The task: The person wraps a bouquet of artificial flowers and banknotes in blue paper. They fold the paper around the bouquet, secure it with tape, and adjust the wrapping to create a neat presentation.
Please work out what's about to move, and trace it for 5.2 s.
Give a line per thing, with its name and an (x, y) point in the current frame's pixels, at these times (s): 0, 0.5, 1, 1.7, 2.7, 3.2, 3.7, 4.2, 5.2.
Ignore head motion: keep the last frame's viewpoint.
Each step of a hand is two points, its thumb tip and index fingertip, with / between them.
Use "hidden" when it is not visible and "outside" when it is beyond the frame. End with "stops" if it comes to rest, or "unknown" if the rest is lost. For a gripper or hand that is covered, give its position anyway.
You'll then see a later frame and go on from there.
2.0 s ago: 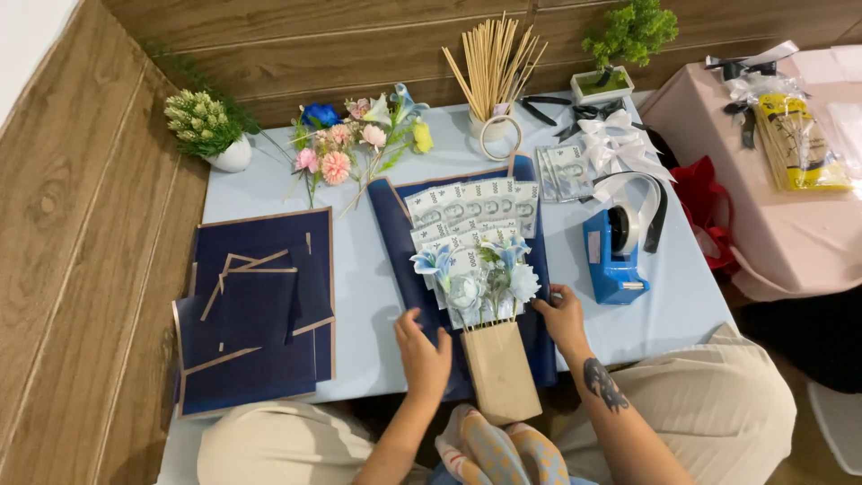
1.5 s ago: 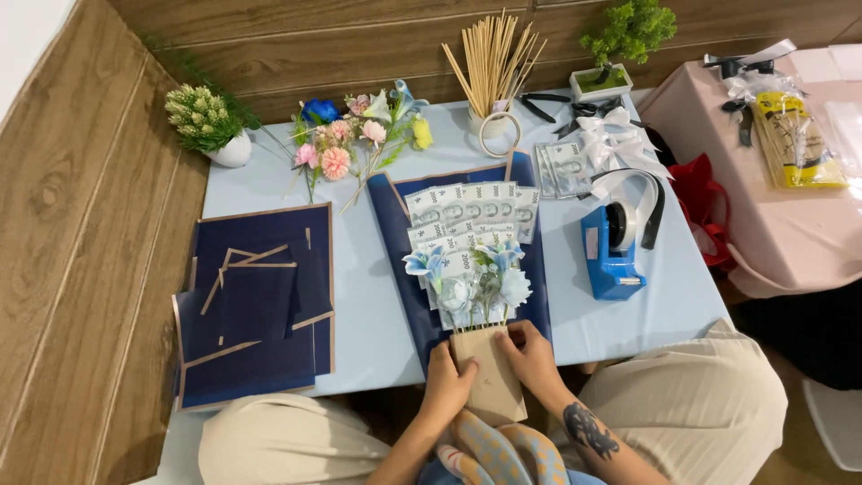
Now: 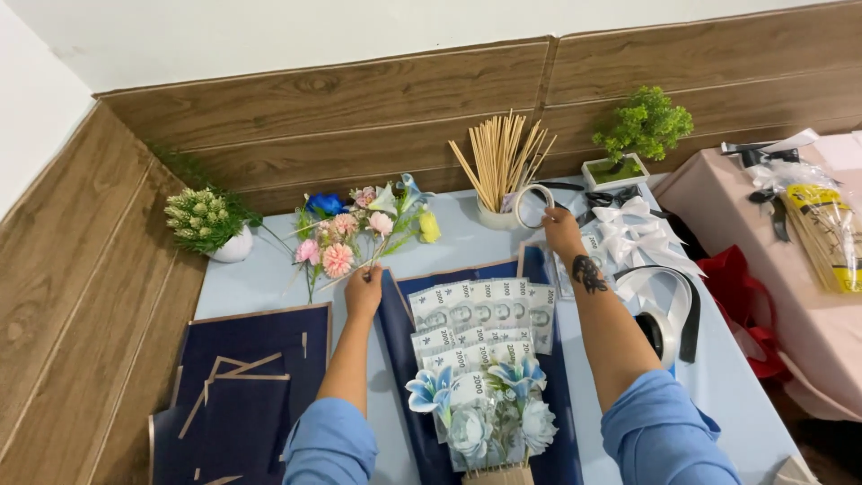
bouquet of banknotes and blue flowers with cardboard base: (485, 397) (485, 397) (485, 397) (485, 397) (485, 397) (485, 397) (505, 400) (505, 387) (503, 383)
folded navy blue wrapping paper: (478, 384) (475, 378) (471, 373) (482, 358) (477, 337) (484, 349) (490, 384) (491, 379) (489, 369)
left hand: (379, 264)/(374, 270) (348, 270)/(346, 273) (390, 281)/(378, 281) (399, 294)/(375, 289) (409, 328)/(401, 333) (481, 438)/(464, 446) (469, 467)/(446, 465) (428, 419)/(411, 405) (490, 481)/(471, 469)
right hand: (546, 215)/(546, 207) (549, 250)/(560, 247) (541, 264)/(544, 267) (482, 255)/(508, 243) (573, 317)/(580, 311) (539, 431)/(553, 417) (564, 450)/(573, 435) (587, 411)/(603, 393) (562, 455)/(570, 445)

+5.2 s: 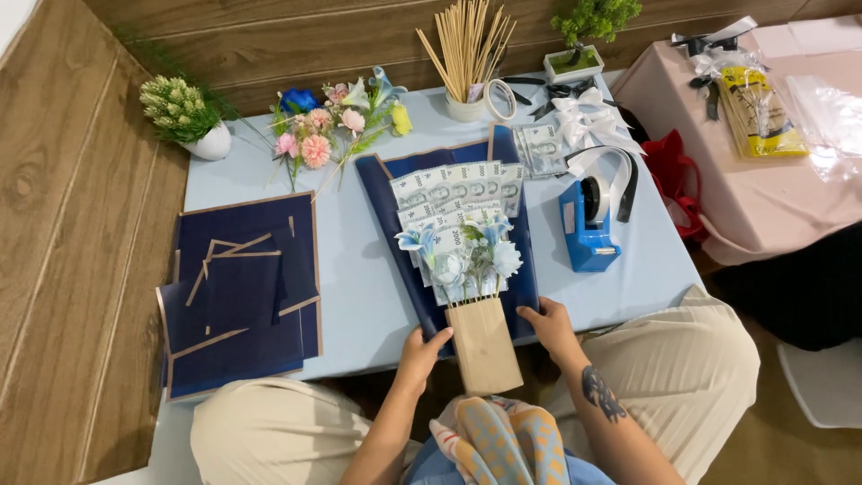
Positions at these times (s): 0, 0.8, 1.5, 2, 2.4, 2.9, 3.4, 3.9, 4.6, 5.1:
bouquet of banknotes and blue flowers with cardboard base: (466, 257) (466, 255) (448, 246) (452, 249) (445, 252) (447, 253) (445, 253) (508, 220) (515, 217) (515, 217)
folded navy blue wrapping paper: (453, 245) (452, 236) (436, 230) (440, 238) (435, 245) (436, 245) (436, 241) (411, 253) (363, 272) (343, 283)
left hand: (453, 326)/(440, 326) (458, 336)/(443, 355) (435, 315)/(427, 320) (436, 295)/(425, 301) (437, 305)/(425, 305) (436, 311)/(430, 310) (429, 307)/(433, 303) (386, 293)/(378, 277) (301, 314)/(297, 291) (276, 337)/(267, 315)
right hand: (515, 308)/(522, 304) (506, 317)/(526, 339) (484, 300)/(489, 300) (475, 293)/(488, 282) (477, 307)/(479, 298) (480, 308)/(484, 299) (429, 351)/(477, 297) (493, 319)/(535, 267) (450, 302)/(460, 285) (402, 267)/(406, 270)

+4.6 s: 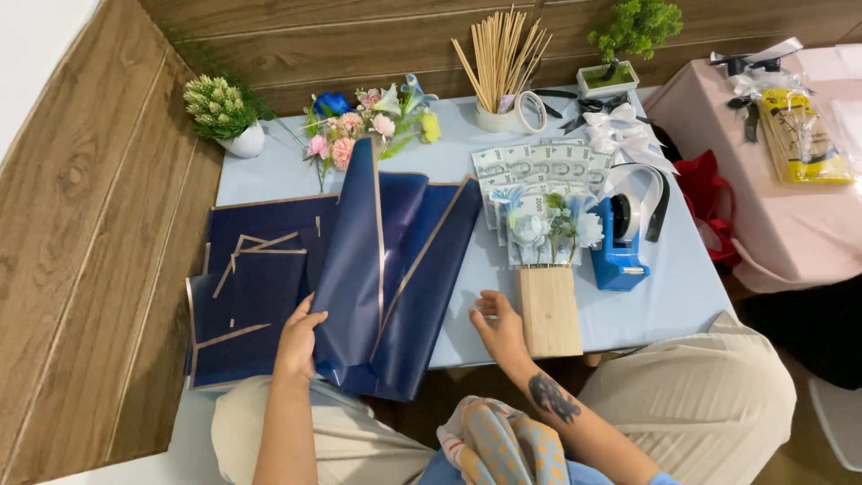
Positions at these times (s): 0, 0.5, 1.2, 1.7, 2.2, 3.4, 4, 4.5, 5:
folded navy blue wrapping paper: (388, 276) (367, 286) (416, 207) (402, 285) (394, 282) (392, 280) (400, 281) stops
left hand: (326, 314)/(323, 291) (300, 334)/(292, 312) (335, 281)/(374, 264) (345, 301)/(324, 286) (414, 288)/(405, 276) (428, 266)/(420, 247) (409, 239)/(410, 224) (420, 221)/(426, 205) (421, 219)/(425, 201)
right hand: (474, 313)/(484, 295) (426, 274)/(431, 277) (348, 236)/(348, 232) (455, 267)/(456, 267) (643, 254)/(646, 256) (643, 278)/(651, 282) (544, 268)/(544, 265) (444, 190)/(435, 190) (446, 188)/(443, 180)

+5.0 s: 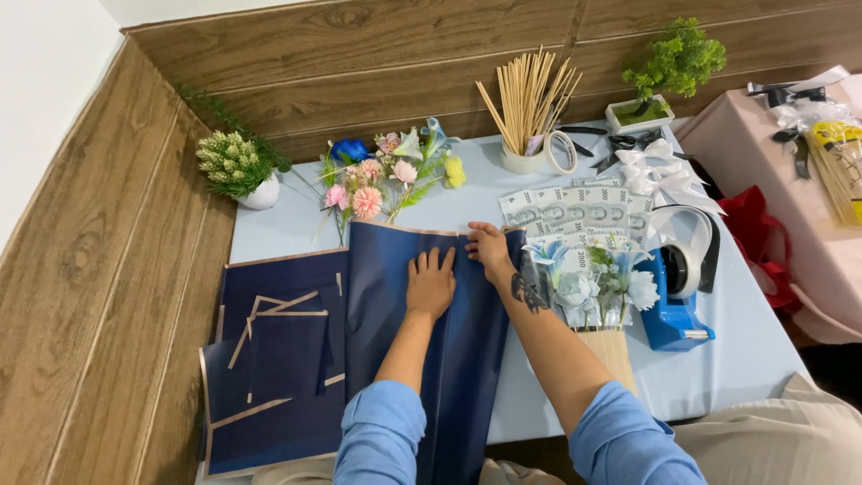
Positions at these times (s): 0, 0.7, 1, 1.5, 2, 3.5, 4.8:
left hand: (450, 272)/(453, 251) (455, 267)/(458, 244) (458, 267)/(456, 245) (463, 268)/(456, 239) (463, 270)/(457, 237) (455, 305)/(446, 273) (473, 429)/(439, 396)
right hand: (474, 234)/(470, 226) (471, 237)/(472, 239) (465, 239)/(470, 242) (468, 240)/(474, 244) (465, 244)/(467, 249) (752, 315)/(762, 313) (705, 345)/(710, 350)

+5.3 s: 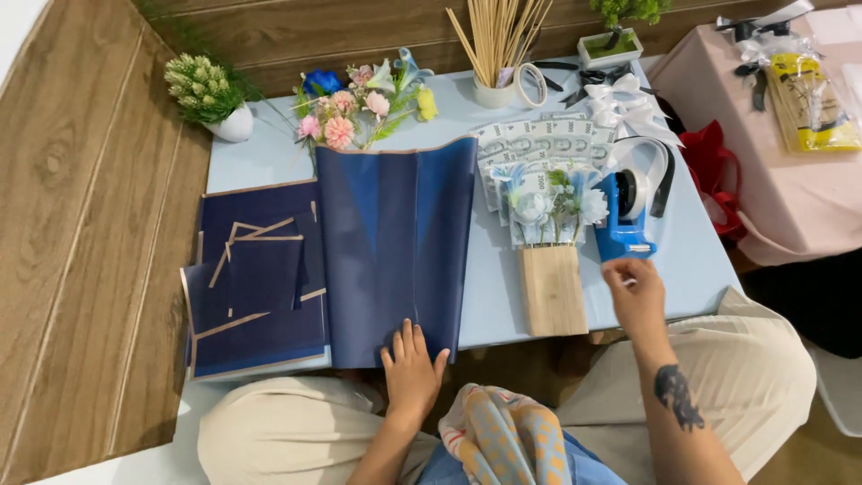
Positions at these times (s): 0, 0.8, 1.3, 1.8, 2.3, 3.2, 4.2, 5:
bouquet of banknotes and blue flowers with cardboard base: (544, 209) (544, 209) (544, 209) (544, 209) (544, 209) (549, 210) (615, 157) (465, 231)
folded navy blue wrapping paper: (395, 253) (395, 253) (395, 253) (395, 253) (395, 253) (409, 256) (434, 235) (457, 232)
left hand: (446, 349)/(415, 327) (439, 375)/(415, 342) (440, 379)/(418, 346) (439, 376)/(422, 353) (436, 371)/(427, 345) (382, 312)/(386, 276) (418, 330)/(415, 332) (462, 345)/(470, 359)
right hand: (609, 271)/(603, 270) (422, 297)/(419, 300) (433, 329)/(420, 330) (433, 333)/(421, 331) (444, 319)/(435, 306) (548, 312)/(555, 298) (571, 286)/(642, 240) (463, 332)/(499, 280)

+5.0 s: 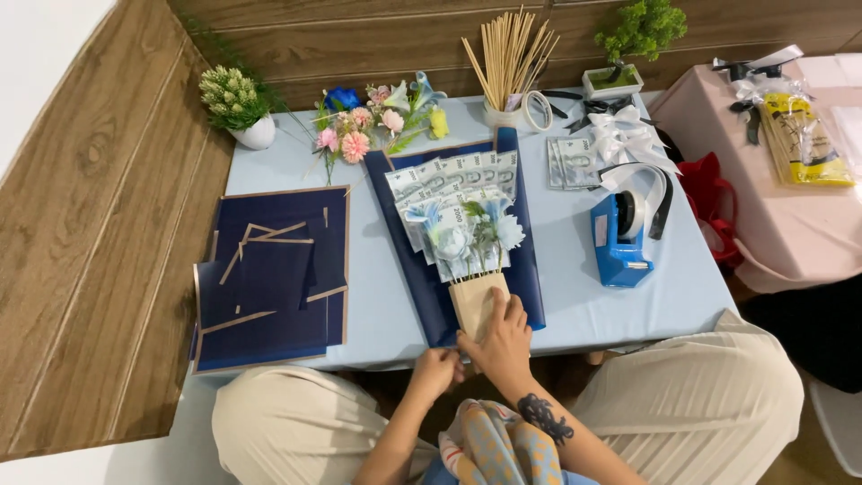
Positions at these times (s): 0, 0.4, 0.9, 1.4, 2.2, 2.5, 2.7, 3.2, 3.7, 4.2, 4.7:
bouquet of banknotes and blue flowers with cardboard base: (466, 242) (467, 243) (468, 244) (476, 250) (475, 253) (474, 254) (471, 251) (468, 243) (469, 248) (471, 253) (471, 262)
left hand: (458, 353)/(464, 368) (416, 306)/(399, 304) (443, 294)/(437, 289) (465, 309)/(452, 306) (459, 317)/(447, 314) (453, 315)/(436, 306) (452, 312)/(436, 299) (450, 303)/(435, 289) (452, 300)/(440, 299) (456, 307)/(429, 303) (453, 318)/(441, 328)
right hand: (459, 338)/(497, 289) (489, 305)/(513, 287) (523, 284)/(526, 288) (513, 294)/(521, 295) (516, 299)/(533, 280) (522, 307)/(522, 299) (517, 306)/(512, 295) (511, 293)/(502, 284) (498, 293)/(506, 298) (490, 295)/(504, 300) (492, 307)/(505, 302)

